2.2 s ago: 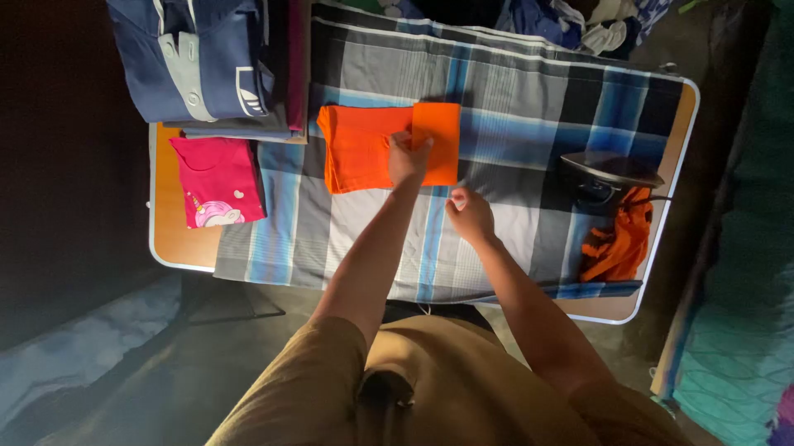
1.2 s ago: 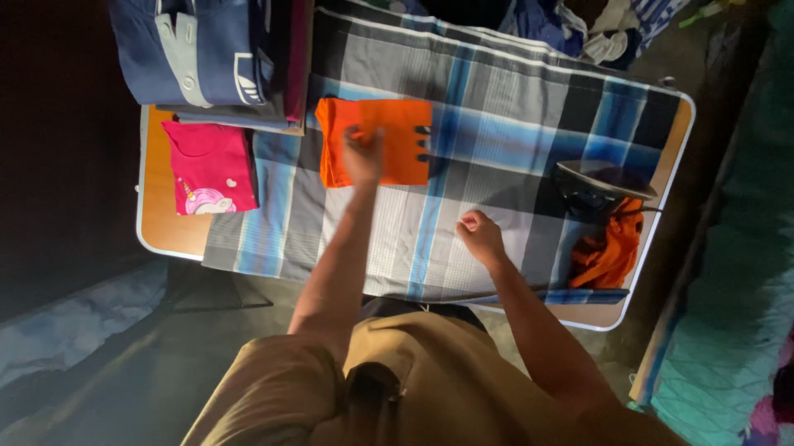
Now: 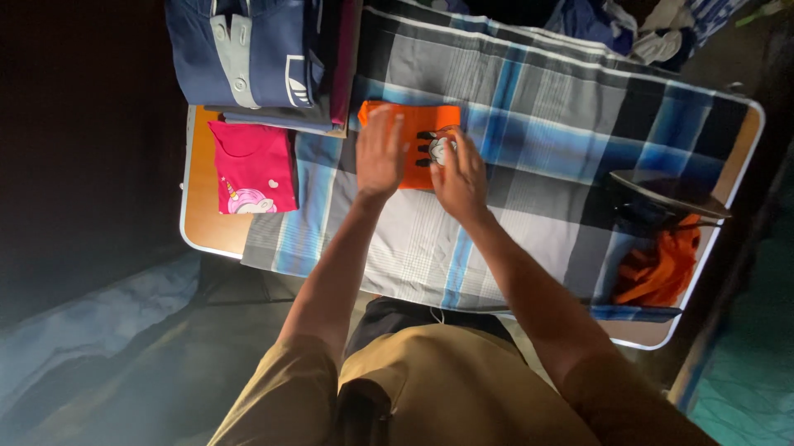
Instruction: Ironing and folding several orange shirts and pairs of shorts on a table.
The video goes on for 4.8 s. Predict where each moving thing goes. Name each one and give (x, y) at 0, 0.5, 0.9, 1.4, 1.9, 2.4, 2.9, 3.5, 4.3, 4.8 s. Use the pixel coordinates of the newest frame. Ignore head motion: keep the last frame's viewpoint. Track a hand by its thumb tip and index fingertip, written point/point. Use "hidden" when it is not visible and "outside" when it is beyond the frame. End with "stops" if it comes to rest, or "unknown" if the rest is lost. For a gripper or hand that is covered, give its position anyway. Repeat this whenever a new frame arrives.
orange shirt with cow print: (411, 145) (424, 145) (429, 147) (433, 139) stops
clothes iron: (664, 203) (664, 203) (664, 203) (666, 193) (504, 175) (429, 148) (422, 166) (401, 147) (395, 137) (424, 203)
left hand: (407, 144)/(398, 114) (428, 159)/(403, 111) (422, 177)/(396, 134) (420, 182)/(394, 150) (390, 177)/(372, 160) (383, 175)/(373, 167) (380, 176)/(374, 174) (348, 186)/(341, 188) (342, 183)/(342, 184) (338, 178)/(339, 179)
right hand: (432, 166)/(446, 139) (433, 162)/(463, 122) (527, 237)/(561, 216) (658, 205)/(678, 199) (506, 173)/(523, 174) (421, 142)/(440, 146) (413, 161)/(432, 151) (399, 142)/(417, 146) (389, 127)/(404, 133) (418, 201)/(440, 193)

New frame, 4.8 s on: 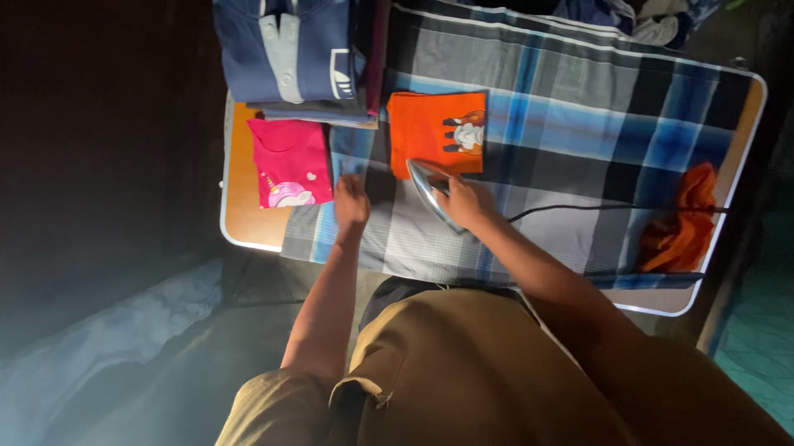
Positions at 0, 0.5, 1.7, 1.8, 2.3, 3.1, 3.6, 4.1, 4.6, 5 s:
orange shirt with cow print: (437, 134) (437, 134) (437, 134) (437, 134) (437, 134) (437, 134) (437, 134) (437, 134) (433, 120) (469, 105)
clothes iron: (439, 195) (501, 175) (554, 97) (533, 97) (519, 63) (504, 50) (494, 46) (634, 56) (668, 111) (671, 120)
left hand: (356, 177)/(357, 178) (434, 160)/(430, 123) (445, 177)/(423, 144) (448, 181)/(429, 144) (458, 187)/(432, 146) (456, 184)/(422, 151) (455, 183)/(419, 149) (509, 135)/(490, 106) (488, 122)/(479, 118) (506, 113)/(498, 99)
right hand: (436, 192)/(455, 184) (481, 187)/(504, 184) (546, 94)/(570, 95) (523, 96)/(548, 91) (499, 85)/(524, 71) (486, 73)/(507, 54) (467, 67)/(492, 56) (664, 48)/(638, 77) (690, 117)/(667, 119) (688, 136)/(670, 131)

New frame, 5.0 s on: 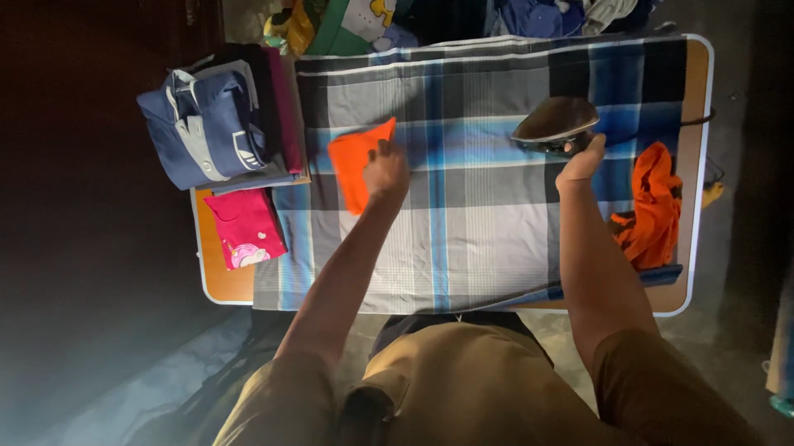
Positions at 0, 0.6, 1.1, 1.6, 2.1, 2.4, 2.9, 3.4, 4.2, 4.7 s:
orange shirt with cow print: (362, 164) (388, 179) (376, 190) stops
clothes iron: (556, 126) (555, 118) (439, 166) (379, 194) (386, 184) (406, 167) (415, 158) (390, 183) (413, 170) (397, 189)
left hand: (398, 161)/(390, 151) (364, 210)/(352, 201) (386, 230)/(344, 195) (389, 241)/(346, 198) (387, 245)/(345, 199) (386, 245)/(345, 198) (389, 246)/(348, 198) (390, 247)/(349, 198) (339, 355)/(345, 294) (318, 306)/(306, 238)
right hand: (599, 131)/(578, 132) (601, 116)/(577, 115) (441, 167)/(464, 158) (370, 198)/(389, 186) (379, 185)/(402, 179) (398, 162)/(423, 160) (407, 154)/(433, 151) (384, 182)/(406, 176) (405, 160)/(430, 160) (393, 183)/(417, 179)

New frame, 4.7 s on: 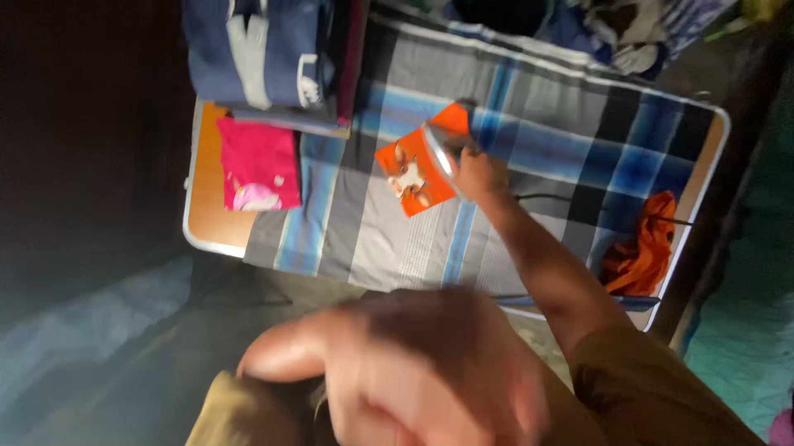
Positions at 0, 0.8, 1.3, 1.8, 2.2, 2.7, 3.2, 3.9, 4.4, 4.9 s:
clothes iron: (449, 157) (484, 159) (486, 174) (461, 181) (462, 199) (458, 206) (432, 141) (423, 127) (448, 120) (484, 113)
left hand: (449, 271)/(463, 194) (409, 208)/(396, 146) (405, 207)/(390, 145) (373, 179)/(390, 148) (375, 180)/(389, 149) (372, 177)/(387, 147) (418, 223)/(416, 197) (421, 230)/(414, 196) (418, 229)/(411, 194) (411, 228)/(407, 192)
right hand: (450, 150)/(470, 153) (469, 177)/(492, 167) (471, 193)/(494, 186) (444, 203)/(468, 195) (448, 218)/(471, 209) (443, 223)/(462, 216) (419, 156)/(441, 148) (409, 143)/(431, 132) (433, 125)/(456, 118) (468, 104)/(488, 115)

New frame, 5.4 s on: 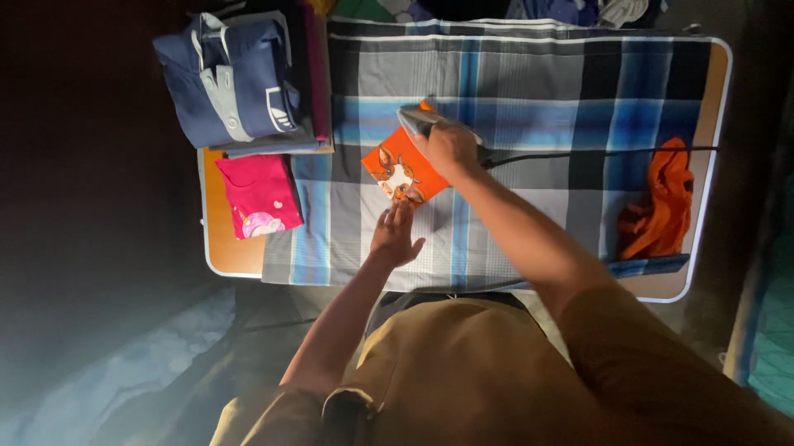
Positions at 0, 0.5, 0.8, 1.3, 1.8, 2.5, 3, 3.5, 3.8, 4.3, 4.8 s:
orange shirt with cow print: (417, 157) (417, 157) (417, 157) (412, 156) (389, 165) (379, 197) (364, 197) (387, 257) stops
clothes iron: (437, 131) (478, 81) (532, 61) (584, 103) (602, 136) stops
orange tiger-striped shorts: (659, 204) (659, 204) (659, 204) (659, 204) (659, 204) (659, 204) (659, 211) (640, 279) (563, 273) (513, 242) (501, 291)
left hand: (422, 241)/(408, 202) (422, 240)/(407, 204) (418, 230)/(406, 206) (378, 168)/(380, 177) (360, 174)/(358, 176) (363, 218)/(351, 218) (354, 219)/(328, 227) (513, 214)/(512, 214) (491, 210)/(493, 192) (512, 230)/(523, 207) (510, 279)/(570, 250)
right hand: (415, 135)/(437, 142) (464, 79)/(487, 90) (566, 36)/(550, 61) (613, 98)/(592, 100) (625, 126)/(605, 128) (587, 232)/(602, 227) (611, 227)/(614, 229) (664, 218)/(672, 235) (630, 250)/(651, 252) (552, 229)/(581, 183) (517, 241)/(525, 182)

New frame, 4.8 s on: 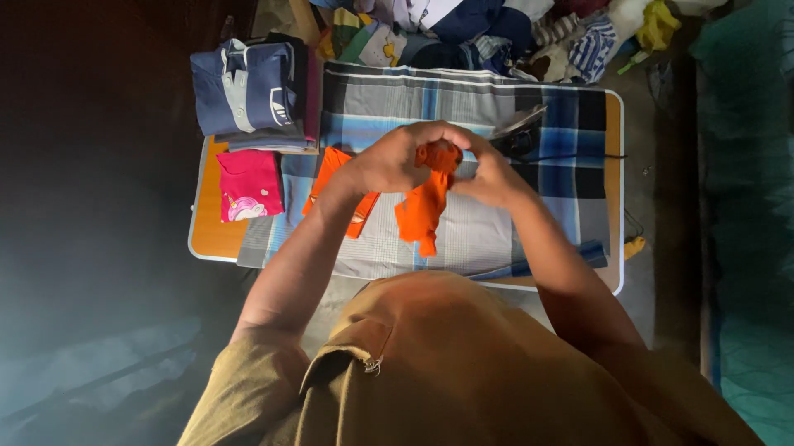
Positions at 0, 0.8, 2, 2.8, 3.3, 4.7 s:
orange shirt with cow print: (337, 191) (337, 191) (337, 191) (355, 199) (350, 198) (307, 218)
orange tiger-striped shorts: (426, 195) (447, 128) (482, 206) (451, 188) (451, 188) (437, 193)
left hand: (428, 173)/(465, 139) (377, 104)/(382, 92) (438, 227)/(428, 224) (319, 204)/(302, 206) (320, 211)/(314, 216) (397, 233)/(381, 233)
right hand: (447, 186)/(448, 134) (494, 119)/(508, 112) (488, 127)/(480, 114) (503, 252)/(514, 239) (516, 259)/(526, 253) (493, 232)/(504, 231)

